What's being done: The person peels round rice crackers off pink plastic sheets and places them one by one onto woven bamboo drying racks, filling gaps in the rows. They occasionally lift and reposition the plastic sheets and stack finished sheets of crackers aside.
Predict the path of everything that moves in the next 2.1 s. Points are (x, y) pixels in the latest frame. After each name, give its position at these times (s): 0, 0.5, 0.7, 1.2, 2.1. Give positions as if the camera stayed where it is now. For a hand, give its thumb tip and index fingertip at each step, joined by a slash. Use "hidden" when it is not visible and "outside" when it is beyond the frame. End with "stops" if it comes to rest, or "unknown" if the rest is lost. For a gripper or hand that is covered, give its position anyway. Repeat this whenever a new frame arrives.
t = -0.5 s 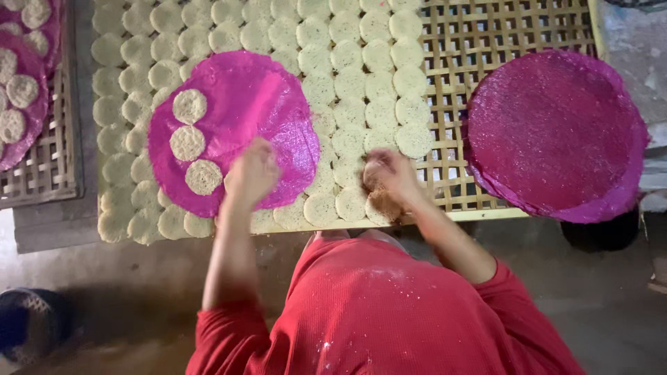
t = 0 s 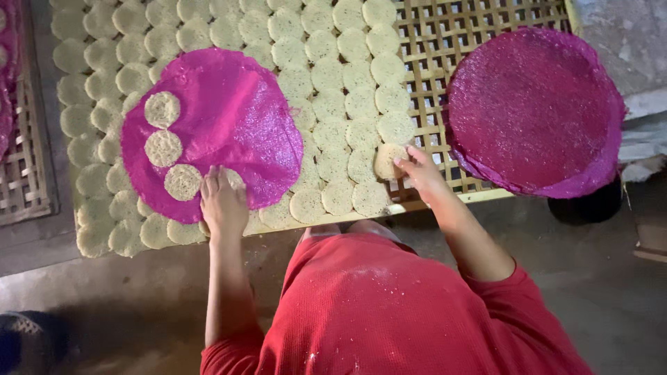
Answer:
round rice cracker: (231, 182) (228, 186) (275, 188) (391, 193) (397, 192)
left hand: (243, 183)/(218, 164) (229, 189)/(222, 182) (281, 191)/(278, 179) (358, 183)/(355, 173) (257, 91)/(237, 86)
right hand: (395, 159)/(395, 146) (399, 163)/(409, 139) (386, 170)/(378, 161) (402, 194)/(400, 178) (409, 159)/(409, 144)

